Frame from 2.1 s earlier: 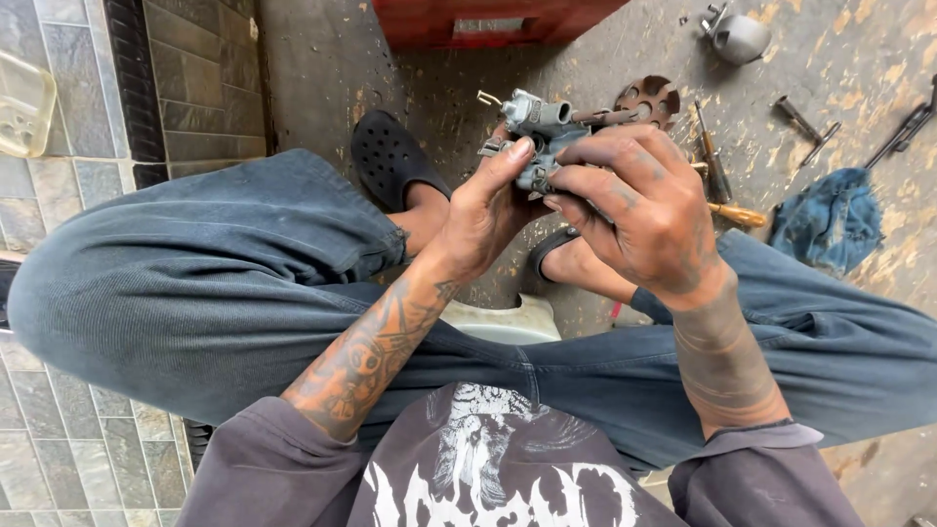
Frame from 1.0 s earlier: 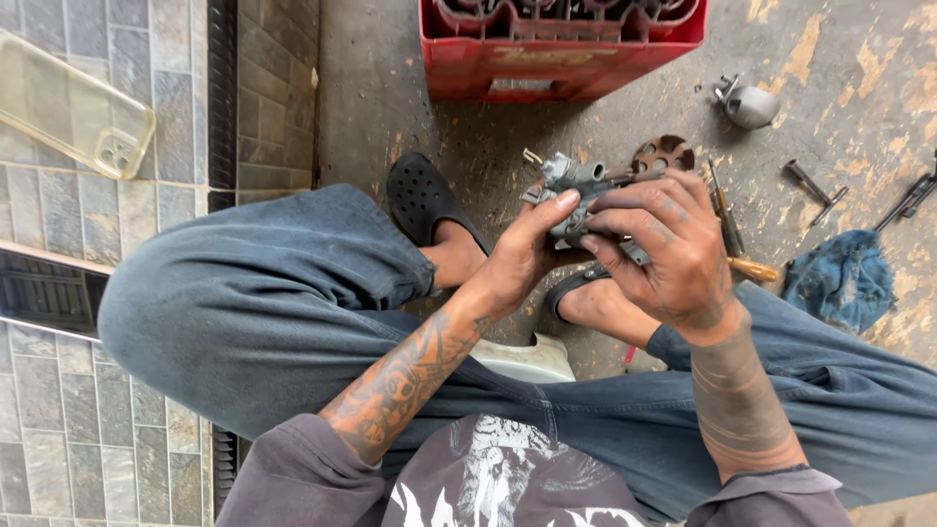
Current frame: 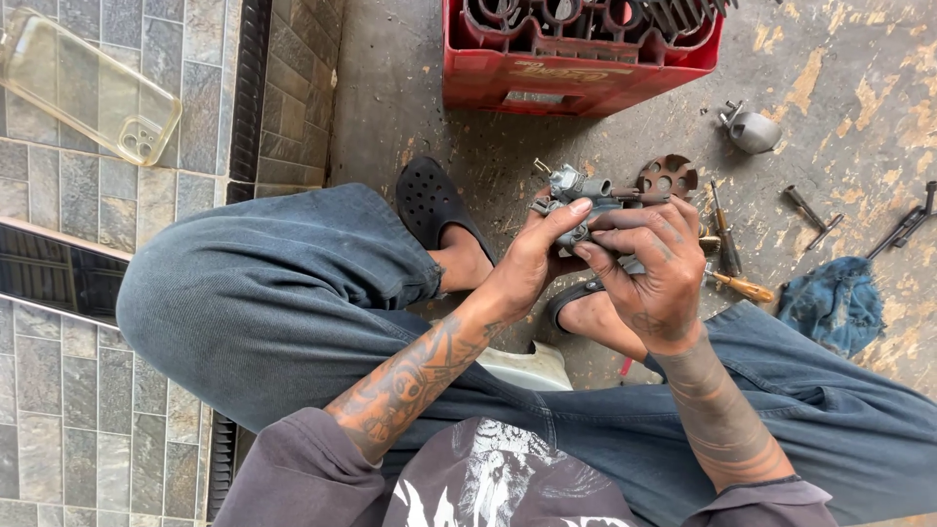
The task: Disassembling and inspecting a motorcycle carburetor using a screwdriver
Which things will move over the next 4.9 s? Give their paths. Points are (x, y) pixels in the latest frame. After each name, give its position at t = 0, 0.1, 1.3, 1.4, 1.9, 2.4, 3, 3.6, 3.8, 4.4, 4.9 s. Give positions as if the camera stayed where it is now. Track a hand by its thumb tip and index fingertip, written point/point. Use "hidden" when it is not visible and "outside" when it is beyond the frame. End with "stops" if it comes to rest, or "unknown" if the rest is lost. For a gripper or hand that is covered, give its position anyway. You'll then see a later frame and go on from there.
gray metal carburetor: (580, 208) (580, 208) (571, 210) (575, 210) (576, 216) (586, 209) (572, 200) (544, 157) (549, 158) (548, 166) (566, 179)
left hand: (586, 202)/(582, 186) (585, 204)/(579, 189) (581, 200)/(577, 190) (587, 195)/(582, 187) (577, 197)/(582, 190) (569, 198)/(581, 179) (549, 188)/(577, 177) (479, 157)/(520, 132) (486, 156)/(529, 132) (491, 164)/(526, 128) (524, 168)/(554, 131)
right hand: (578, 238)/(594, 240) (579, 240)/(595, 240) (586, 238)/(594, 236) (584, 237)/(593, 233) (574, 245)/(591, 219) (582, 255)/(594, 247) (660, 278)/(658, 252) (596, 250)/(602, 243) (586, 247)/(598, 243) (600, 219)/(604, 213) (634, 220)/(647, 218)

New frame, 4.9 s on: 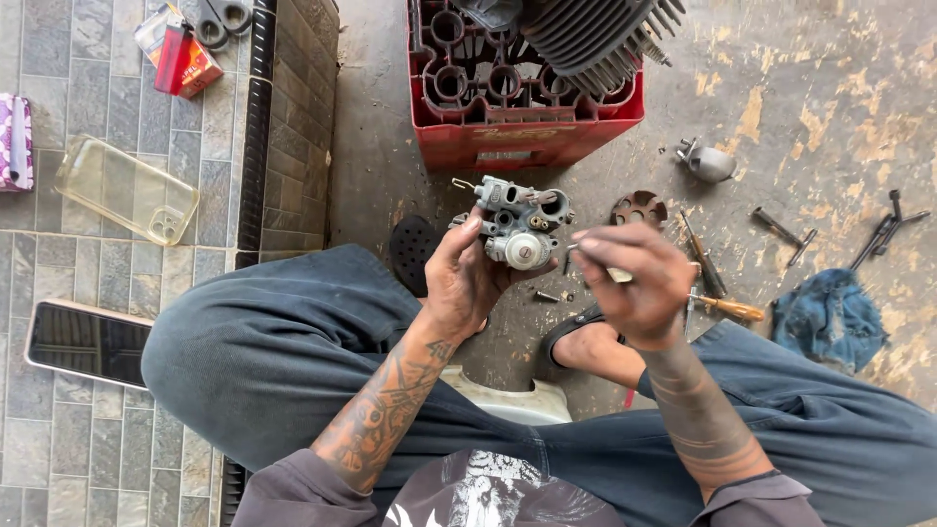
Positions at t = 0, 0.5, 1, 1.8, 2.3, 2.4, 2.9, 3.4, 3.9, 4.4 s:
gray metal carburetor: (518, 221) (515, 223) (521, 228) (520, 229) (517, 225) (520, 226) (516, 225) (567, 233) (587, 241) (529, 291)
left hand: (478, 216)/(506, 183) (484, 213)/(510, 184) (486, 219)/(509, 199) (491, 215)/(512, 196) (494, 218)/(508, 203) (503, 222)/(510, 203) (501, 224)/(497, 201) (576, 307)/(543, 196) (529, 286)/(540, 202) (517, 248)/(565, 256)
right hand: (571, 249)/(579, 246) (559, 248)/(555, 250) (565, 249)/(561, 246) (584, 243)/(583, 244) (552, 239)/(568, 247) (553, 236)/(569, 251) (577, 217)/(561, 233) (550, 241)/(579, 206) (573, 283)/(601, 212) (506, 337)/(556, 240)

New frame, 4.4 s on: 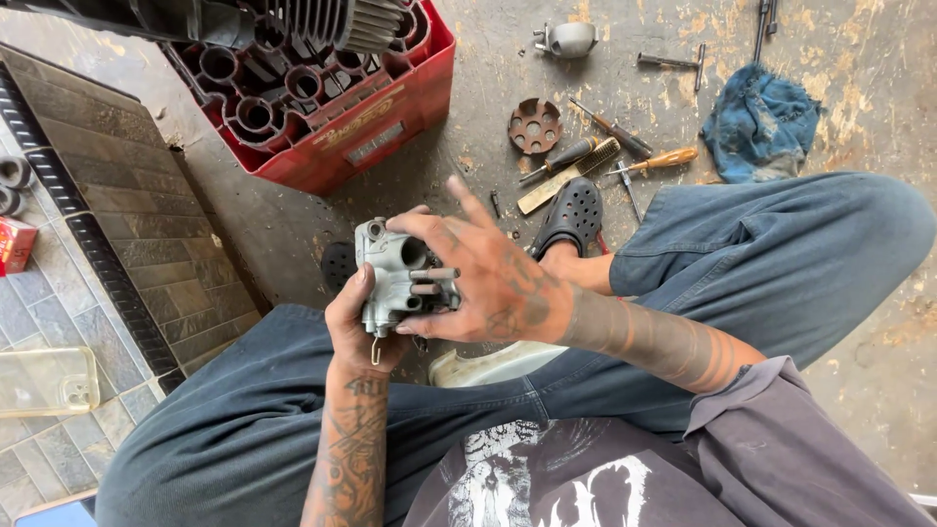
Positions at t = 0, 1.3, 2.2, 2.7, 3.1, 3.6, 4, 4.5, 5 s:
gray metal carburetor: (395, 275) (248, 321) (312, 295) (335, 287) (322, 303) (358, 294) (347, 292) (361, 287) (369, 286)
black and yellow screwdriver: (565, 158) (561, 170) outside (389, 103) (173, 284) (287, 253) (264, 246) (263, 266) (287, 270)
left hand: (361, 244)/(421, 222) (174, 344)/(236, 250) (277, 306)/(318, 244) (302, 295)/(340, 237) (278, 314)/(323, 249) (317, 292)/(371, 244) (310, 289)/(360, 246) (325, 281)/(377, 242) (331, 278)/(380, 238)
right hand: (395, 329)/(382, 218) (574, 162)/(569, 154) outside (502, 80)/outside (384, 225)/(301, 65) (460, 215)/(402, 80) (438, 208)/(364, 83) (432, 230)/(362, 124) (447, 241)/(381, 140)

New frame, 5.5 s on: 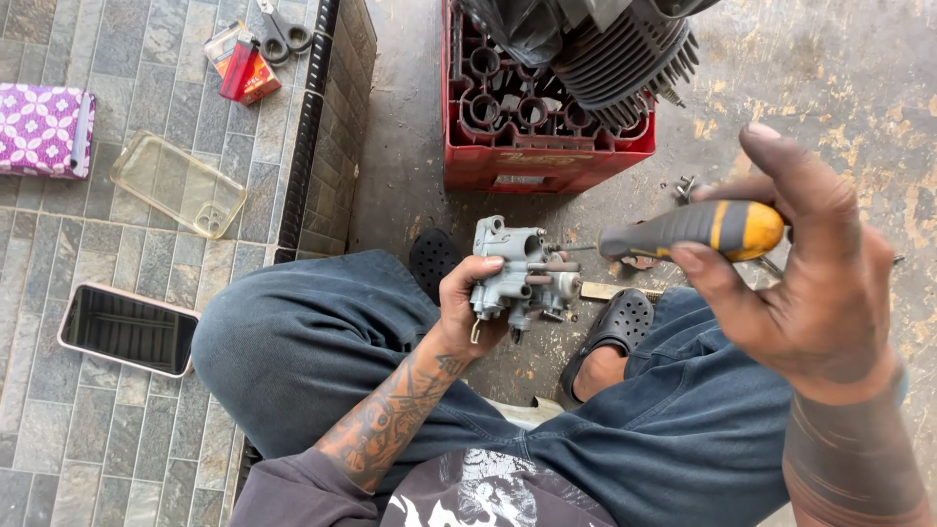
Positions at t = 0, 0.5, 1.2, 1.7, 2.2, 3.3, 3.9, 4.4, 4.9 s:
gray metal carburetor: (518, 274) (508, 276) (495, 269) (498, 275) (496, 275) (491, 265) stops
black and yellow screwdriver: (676, 236) (674, 244) (696, 229) (691, 240) (675, 251) stops
left hand: (499, 261)/(539, 256) (503, 289)/(524, 241) (484, 282)/(513, 228) (484, 288)/(511, 235) (482, 287)/(506, 229) (475, 274)/(500, 227) (477, 284)/(503, 231) stops
right hand: (685, 246)/(761, 139) (764, 232)/(732, 191) (709, 245)/(745, 187) (727, 269)/(770, 219) (729, 280)/(775, 266) (749, 279)/(737, 200) (750, 244)/(743, 192) (743, 271)/(748, 209) (745, 250)/(754, 203)

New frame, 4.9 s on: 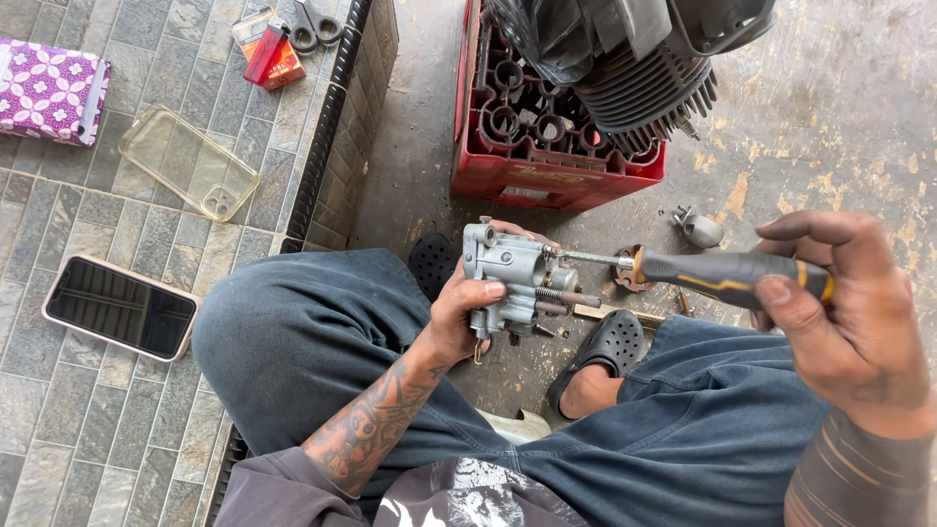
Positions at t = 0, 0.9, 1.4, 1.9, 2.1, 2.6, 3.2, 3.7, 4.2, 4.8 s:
black and yellow screwdriver: (700, 272) (702, 274) (708, 294) (690, 299) (693, 286) (696, 283) (677, 295) stops
right hand: (768, 280)/(779, 235) (774, 274)/(762, 238) (762, 311)/(775, 262) (730, 340)/(763, 263) (736, 313)/(767, 258) (720, 305)/(736, 262) (693, 307)/(668, 289) (670, 315)/(650, 302) stops

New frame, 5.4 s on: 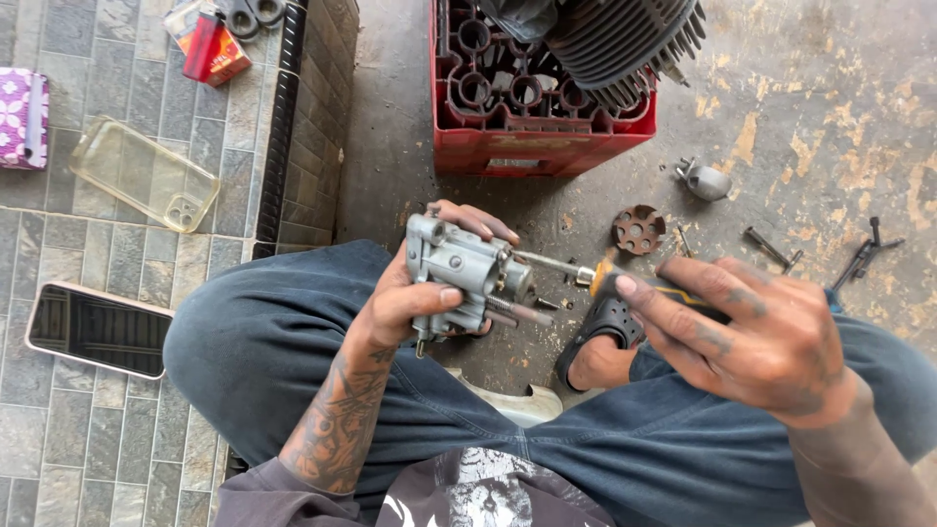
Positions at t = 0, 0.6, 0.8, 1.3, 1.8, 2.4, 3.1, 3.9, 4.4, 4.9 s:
gray metal carburetor: (460, 272) (488, 278) (485, 276) (489, 266) (490, 278) (513, 281) (498, 275) (500, 278) (501, 293) (508, 297)
black and yellow screwdriver: (644, 291) (643, 287) (633, 287) (639, 285) (642, 301) (657, 304) (654, 287) (656, 285) (653, 311) (656, 316)
left hand: (453, 297)/(483, 239) (488, 301)/(507, 249) (485, 298)/(503, 245) (497, 281)/(518, 232) (489, 300)/(508, 247) (518, 302)/(529, 252) (498, 292)/(519, 239) (498, 299)/(526, 249) (493, 316)/(524, 265) (502, 319)/(533, 269)
right hand: (641, 310)/(625, 289) (650, 313)/(634, 274) (648, 302)/(619, 278) (645, 324)/(636, 270) (652, 334)/(644, 283) (670, 341)/(666, 298) (675, 308)/(665, 272) (656, 302)/(669, 278) (659, 328)/(673, 305) (650, 341)/(664, 307)

